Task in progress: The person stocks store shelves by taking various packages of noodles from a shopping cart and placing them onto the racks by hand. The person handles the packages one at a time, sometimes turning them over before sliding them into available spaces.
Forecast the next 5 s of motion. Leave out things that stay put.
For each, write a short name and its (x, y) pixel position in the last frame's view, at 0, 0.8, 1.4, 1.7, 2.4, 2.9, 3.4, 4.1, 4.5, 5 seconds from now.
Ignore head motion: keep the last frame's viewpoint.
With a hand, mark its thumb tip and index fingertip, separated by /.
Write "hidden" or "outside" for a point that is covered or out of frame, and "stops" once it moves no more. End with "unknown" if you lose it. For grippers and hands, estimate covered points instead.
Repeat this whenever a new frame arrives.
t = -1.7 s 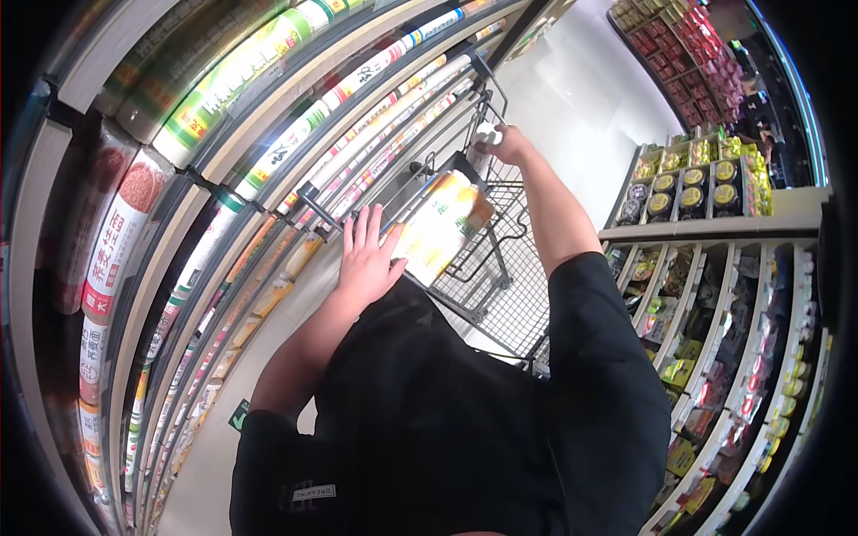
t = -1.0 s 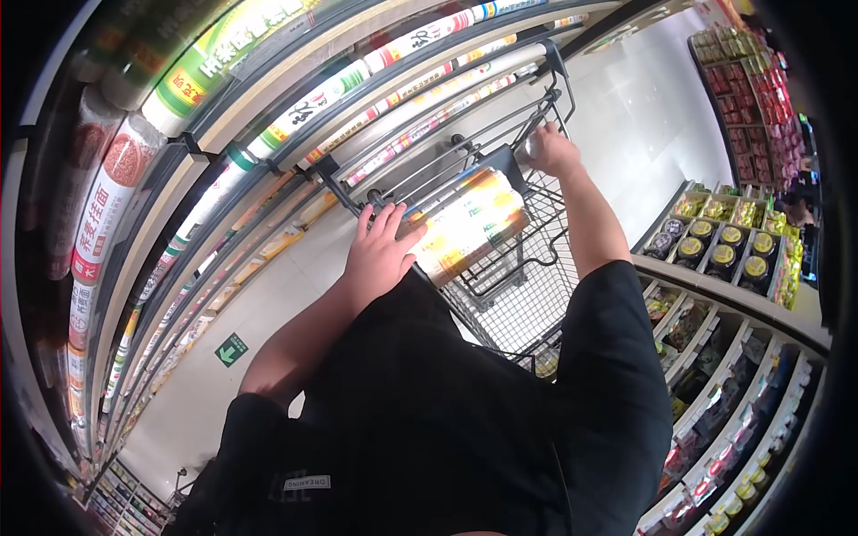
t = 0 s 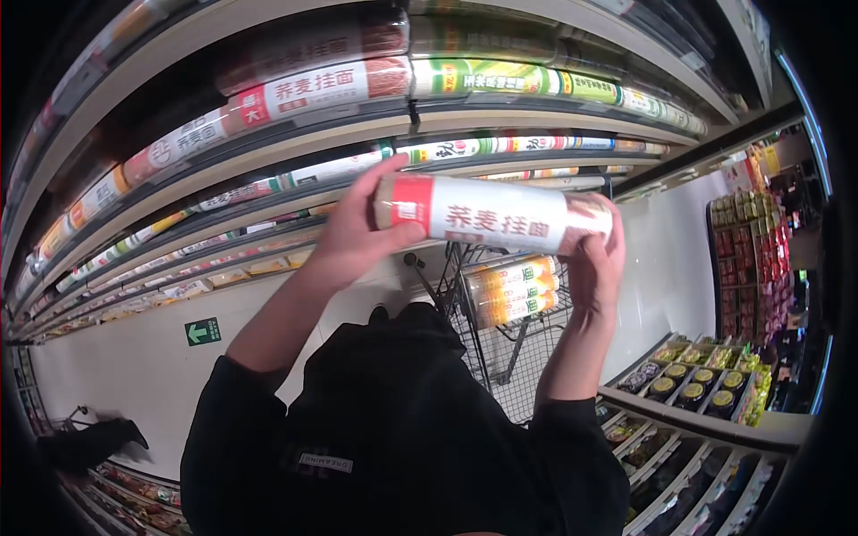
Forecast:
red and white buckwheat noodle pack: (492, 214) (295, 33) (307, 34) (302, 32) (312, 23) (312, 23) (312, 23) (312, 23) hidden hidden
orange and white noodle pack: (513, 288) (513, 288) (513, 288) (513, 288) (513, 288) (513, 288) (513, 288) (513, 288) (529, 286) (546, 283)
metal wire shopping cart: (517, 315) (517, 315) (517, 315) (517, 315) (517, 315) (517, 315) (517, 315) (517, 315) (572, 323) (593, 298)
left hand: (425, 229)/(408, 160) (236, 64)/(212, 63) (233, 51)/(223, 32) (241, 34)/(227, 29) (277, 105)/(226, 90) (270, 109)/(221, 87) (367, 273)/(366, 268) (506, 304)/(523, 277) (518, 293)/(537, 269) (540, 282)/(547, 254)
right hand: (588, 234)/(591, 195) (368, 31)/(397, 13) (368, 4)/outside (364, 1)/(396, 4) (390, 87)/(403, 68) (396, 96)/(404, 80) (613, 457)/(632, 487) (654, 430)/(675, 407) (603, 283)/(616, 288) (609, 288)/(617, 290)

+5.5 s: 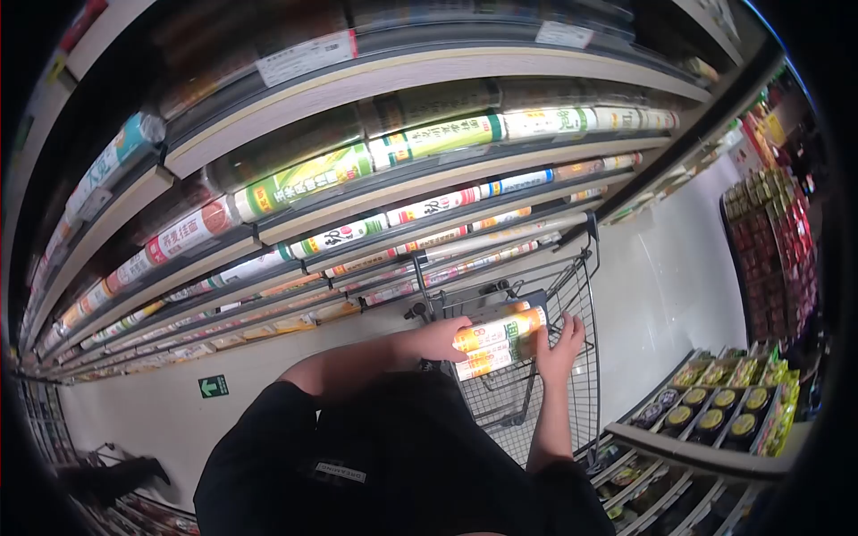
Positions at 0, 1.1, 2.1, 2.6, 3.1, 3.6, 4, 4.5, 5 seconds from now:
orange and white noodle pack: (500, 331) (287, 37) (282, 52) (279, 57) (268, 58) (257, 58) (222, 64) stops
left hand: (464, 356)/(470, 328) (163, 114)/(154, 82) (166, 110)/(168, 92) (170, 103)/(170, 85) (169, 102)/(172, 77) (172, 95)/(176, 70) (419, 323)/(431, 312) (461, 367)/(470, 340) (457, 348)/(474, 327)
right hand: (544, 330)/(563, 313) (308, 25)/outside (305, 23)/(344, 2) (306, 25)/(332, 12) (316, 18)/(332, 11) (321, 24)/(333, 5) (525, 253)/(531, 255) (532, 318)/(534, 323) (553, 311)/(547, 323)

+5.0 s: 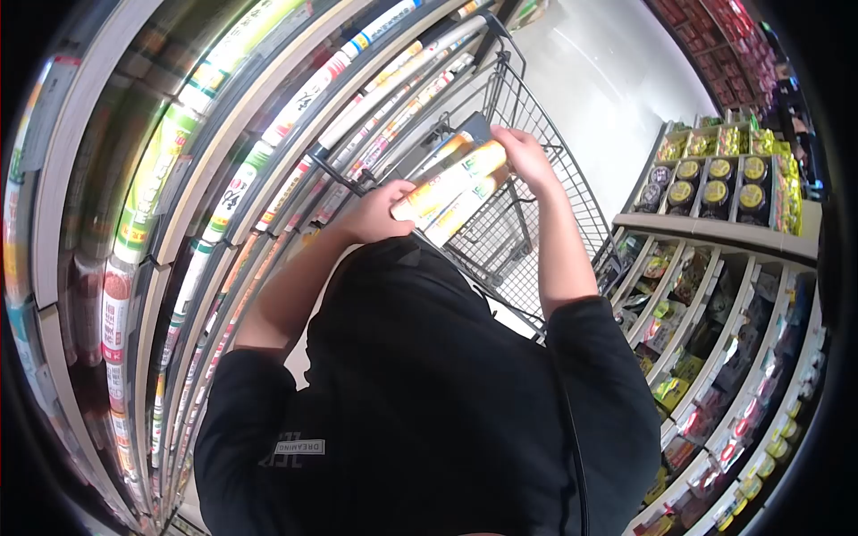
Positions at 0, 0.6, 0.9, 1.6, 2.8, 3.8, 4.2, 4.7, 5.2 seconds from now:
orange and white noodle pack: (450, 181) (176, 184) hidden hidden hidden hidden hidden hidden hidden
orange and white noodle pack: (466, 205) (466, 205) (466, 205) (466, 205) (466, 205) (465, 206) (466, 189) (299, 187) (127, 252)
left hand: (408, 224)/(414, 192) (140, 261)/(106, 213) unknown
right hand: (491, 130)/(494, 146) (312, 142)/(295, 67) unknown

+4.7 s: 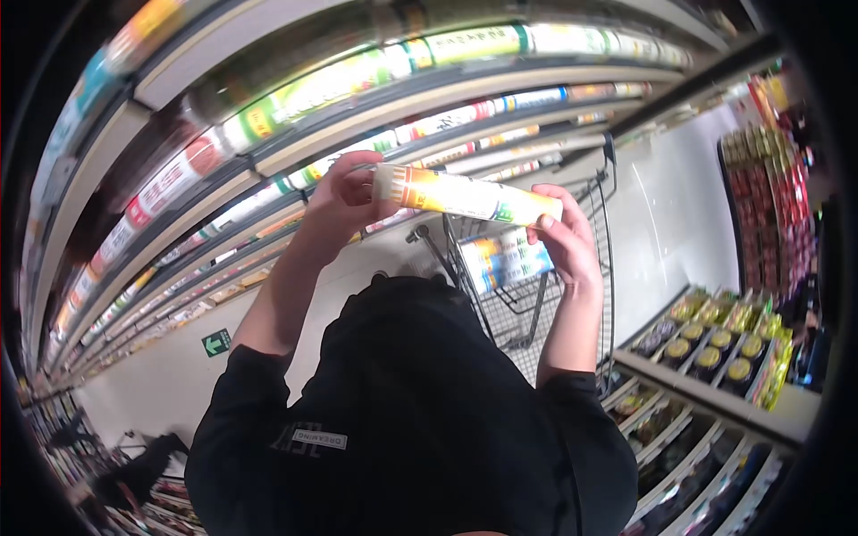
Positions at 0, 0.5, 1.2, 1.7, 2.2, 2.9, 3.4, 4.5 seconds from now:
orange and white noodle pack: (466, 196) (289, 139) outside outside stops
orange and white noodle pack: (496, 244) (496, 244) (496, 244) (496, 244) (496, 244) (515, 237) (521, 238) outside
left hand: (394, 203)/(386, 164) (212, 188)/(198, 162) (94, 40)/(87, 41) (98, 33)/(92, 43) (115, 27)/(99, 20) (485, 257)/(487, 245) (488, 266)/(488, 245) (89, 112)/(71, 95)
right hand: (542, 220)/(538, 189) (445, 130)/(467, 70) outside outside outside (544, 243)/(551, 232) (553, 236)/(561, 232) outside

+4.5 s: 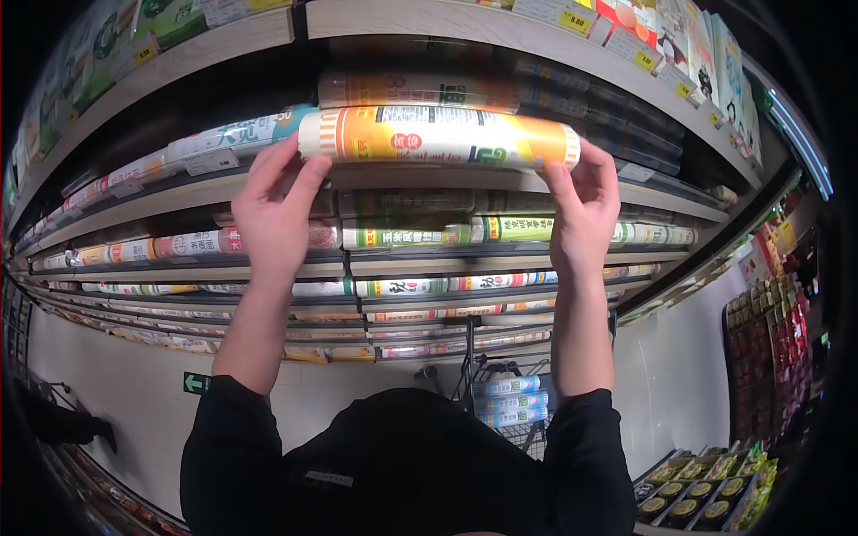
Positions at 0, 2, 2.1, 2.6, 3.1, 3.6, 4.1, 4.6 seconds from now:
orange and white noodle pack: (440, 137) hidden (397, 86) stops
blue and white noodle pack: (516, 417) (516, 417) (516, 417) (516, 417) (516, 417) (516, 417) (516, 417) (574, 384)
metal wire shopping cart: (534, 415) (534, 415) (534, 415) (540, 431) (567, 417) (598, 407) (611, 385) (651, 358)

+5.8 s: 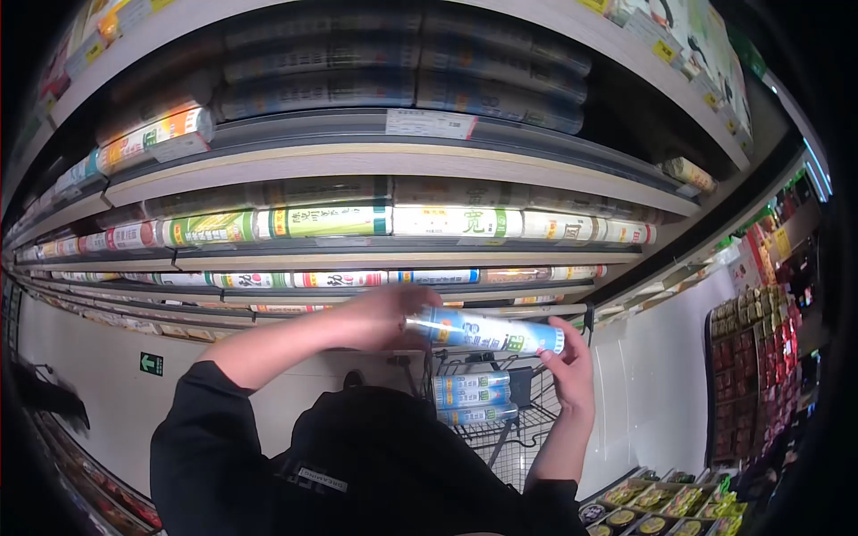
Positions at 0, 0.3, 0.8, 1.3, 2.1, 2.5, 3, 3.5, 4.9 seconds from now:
blue and white noodle pack: (485, 332) (404, 187) (321, 94) (321, 101) (313, 97) stops
blue and white noodle pack: (477, 415) (477, 415) (477, 415) (477, 415) (477, 415) (478, 416) (491, 412) (532, 325) (490, 138)
left hand: (423, 347)/(437, 310) (310, 221)/(322, 142) (240, 122)/(234, 81) (242, 96)/(232, 94) (443, 372)/(450, 370) (447, 425)/(454, 412) (451, 431)/(455, 413) (453, 343)/(470, 300) (460, 230)/(489, 226)
right hand: (542, 354)/(553, 322) (523, 238)/(539, 177) (403, 108)/(439, 79) (408, 86)/(428, 75) (564, 338)/(560, 339) (502, 406)/(508, 400) (515, 393)/(518, 394) (586, 344)/(597, 305) (641, 226)/(644, 216)

